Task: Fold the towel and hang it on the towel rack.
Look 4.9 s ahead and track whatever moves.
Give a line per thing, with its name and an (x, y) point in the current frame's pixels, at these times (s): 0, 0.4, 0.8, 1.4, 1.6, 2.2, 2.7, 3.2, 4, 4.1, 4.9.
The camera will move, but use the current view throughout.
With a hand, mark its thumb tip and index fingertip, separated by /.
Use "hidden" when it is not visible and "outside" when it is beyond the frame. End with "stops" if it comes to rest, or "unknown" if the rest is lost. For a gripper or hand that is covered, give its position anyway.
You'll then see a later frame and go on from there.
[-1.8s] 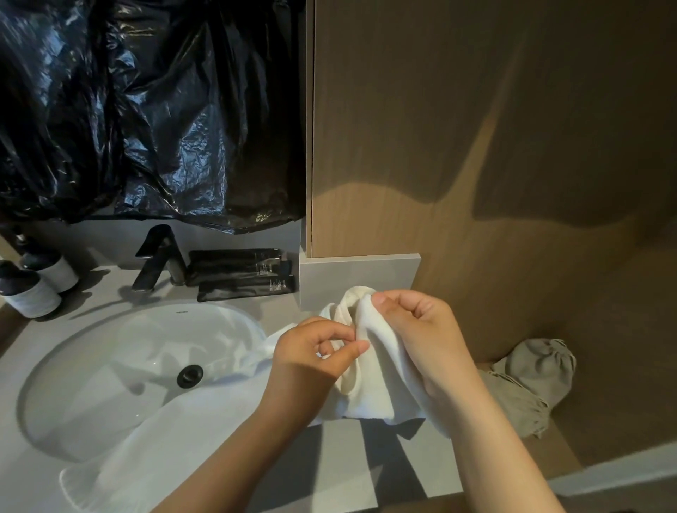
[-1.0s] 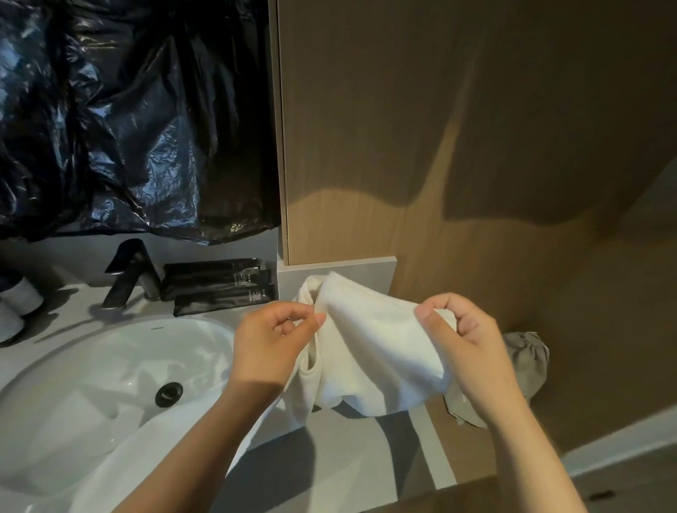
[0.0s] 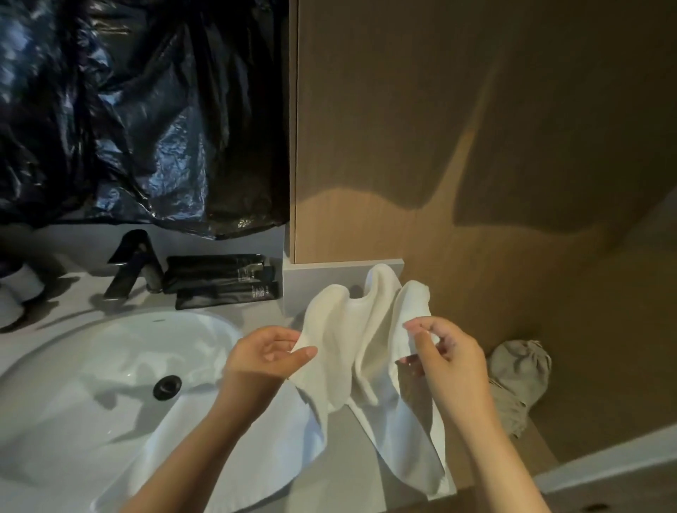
white towel: (338, 365) (324, 373) (318, 381) (318, 390) (314, 392) (317, 394) (319, 396) (328, 397) (313, 390) (313, 390) (293, 300)
left hand: (312, 350)/(304, 343) (284, 385)/(292, 388) (279, 379)/(285, 381) (289, 376)/(300, 376) (294, 378)/(308, 381) (307, 383)/(319, 386) (316, 385)/(324, 384) (296, 365)/(309, 371) (237, 292)/(251, 298) (234, 292)/(248, 296) (199, 142)/(213, 150)
right hand: (415, 328)/(402, 324) (383, 359)/(375, 338) (372, 360)/(363, 365) (348, 372)/(344, 378) (331, 379)/(335, 382) (323, 374)/(321, 377) (323, 375)/(321, 376) (339, 362)/(335, 363) (374, 338)/(370, 343) (372, 346)/(370, 361) (407, 231)/(416, 250)

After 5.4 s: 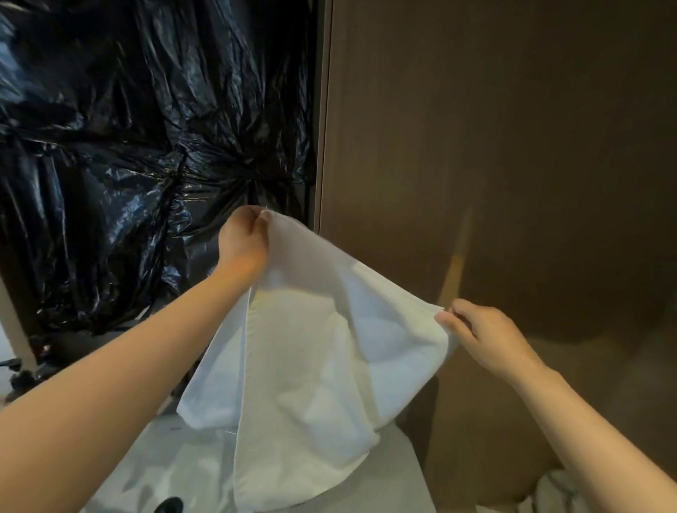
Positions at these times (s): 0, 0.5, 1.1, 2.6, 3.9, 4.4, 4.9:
white towel: (312, 360) (321, 363) (368, 311) (335, 427) (334, 421) (359, 416) (339, 427)
left hand: (259, 209)/(265, 211) (265, 219)/(269, 221) (237, 179)/(243, 184) (336, 309)/(342, 300) (294, 380)/(289, 390) (281, 376)/(279, 386) (285, 339)/(289, 341)
right hand: (437, 316)/(453, 333) (440, 325)/(443, 309) (477, 181)/(475, 197) (361, 314)/(353, 328) (382, 261)/(375, 274) (435, 255)/(424, 266) (457, 309)/(451, 316)

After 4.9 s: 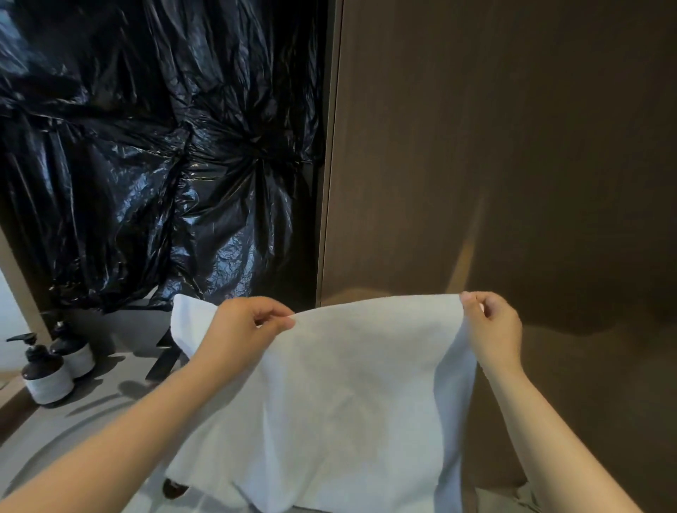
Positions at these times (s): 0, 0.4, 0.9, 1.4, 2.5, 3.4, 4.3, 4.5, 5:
white towel: (344, 407) (311, 453) (304, 456) (297, 463) (337, 413) (343, 448) (314, 466) (310, 481) (320, 468)
left hand: (291, 320)/(296, 321) (318, 364)/(324, 365) (317, 371)/(325, 373) (319, 372)/(324, 373) (243, 356)/(241, 363) (302, 367)/(300, 367) (280, 414)/(271, 397) (294, 418)/(282, 404) (295, 443)/(283, 434)
right hand: (466, 294)/(460, 301) (348, 369)/(343, 343) (338, 373)/(331, 369) (329, 378)/(321, 372) (379, 325)/(377, 330) (408, 368)/(404, 371) (332, 387)/(325, 395) (307, 394)/(302, 394) (329, 375)/(324, 380)

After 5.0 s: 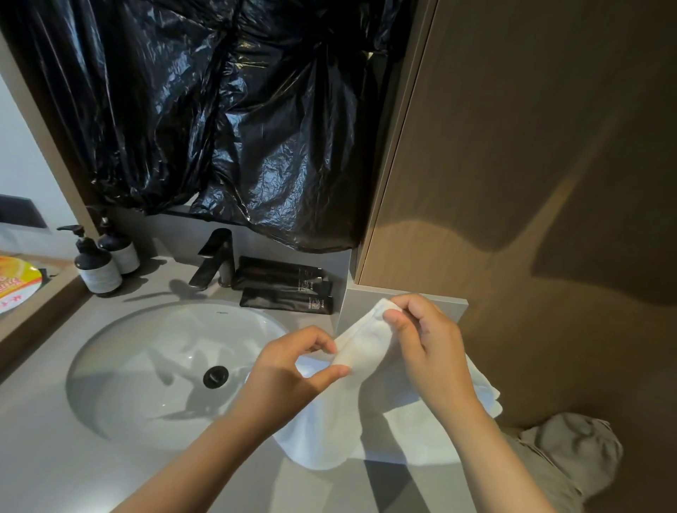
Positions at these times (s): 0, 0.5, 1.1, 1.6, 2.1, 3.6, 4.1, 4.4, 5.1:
white towel: (370, 397) (381, 383) (364, 386) (374, 413) (400, 428) (389, 427) (377, 409) (374, 404) (373, 398)
left hand: (344, 368)/(333, 358) (318, 405)/(308, 391) (260, 373)/(276, 379) (327, 398)/(336, 419) (352, 441)/(344, 438) (259, 405)/(252, 417) (236, 376)/(242, 382) (258, 373)/(256, 377) (295, 355)/(284, 356)
right hand: (388, 308)/(381, 312) (427, 276)/(416, 281) (418, 283)/(410, 289) (399, 316)/(395, 320) (436, 426)/(434, 436) (484, 408)/(476, 416) (485, 370)/(476, 371) (473, 361)/(465, 362) (463, 351)/(455, 354)

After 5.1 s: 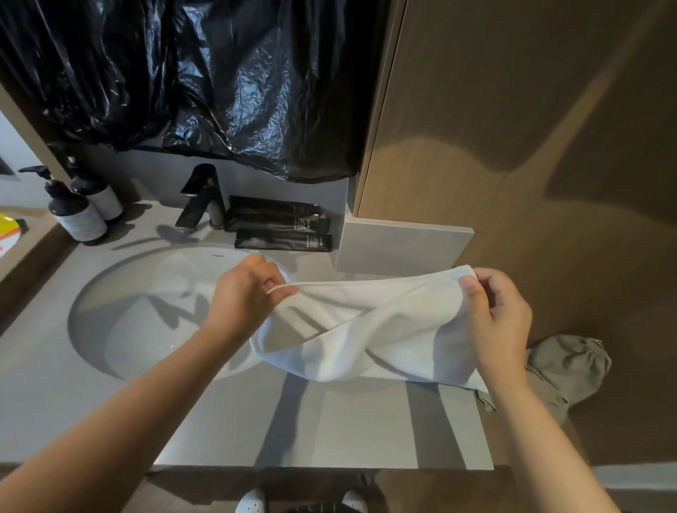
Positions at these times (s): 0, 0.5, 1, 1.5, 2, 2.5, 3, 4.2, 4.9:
white towel: (376, 328) (366, 326) (370, 324) (365, 328) (370, 330) (371, 325) (371, 317) (457, 114) (506, 46)
left hand: (294, 291)/(282, 293) (260, 370)/(266, 346) (263, 333)/(252, 342) (252, 316)/(242, 316) (258, 328)/(244, 330) (234, 344)/(225, 339) (255, 356)/(251, 341) outside outside
right hand: (469, 278)/(461, 281) (457, 270)/(449, 273) (466, 264)/(458, 269) (461, 272)/(453, 277) (460, 267)/(453, 271) (456, 261)/(448, 264) (454, 250)/(447, 256) outside outside

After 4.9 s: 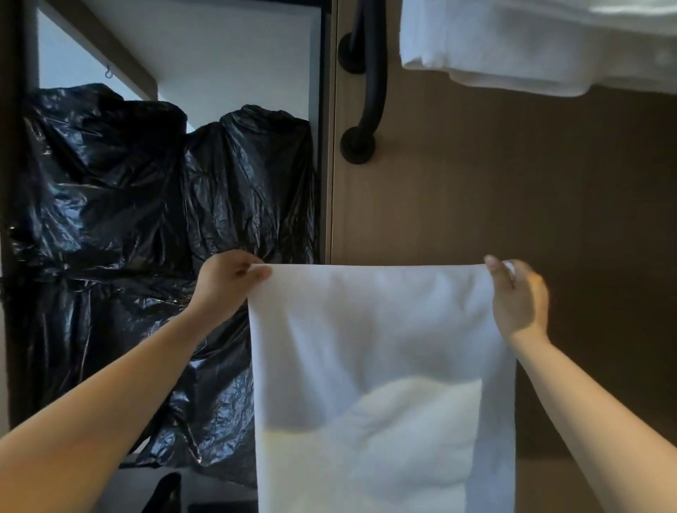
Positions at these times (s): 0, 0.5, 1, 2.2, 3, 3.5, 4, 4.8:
white towel: (383, 391) (371, 399) (374, 395) (375, 495) outside outside outside outside
left hand: (266, 265)/(266, 267) (253, 271)/(253, 274) (257, 267)/(265, 277) (298, 364)/(296, 373) (329, 467)/(324, 462) (321, 493)/(330, 478) outside/(342, 501) outside/(317, 497)
right hand: (493, 255)/(494, 277) (483, 267)/(484, 289) (498, 259)/(493, 276) (441, 358)/(441, 353) (357, 458)/(349, 452) outside/(343, 483) outside (370, 498)/(357, 488)

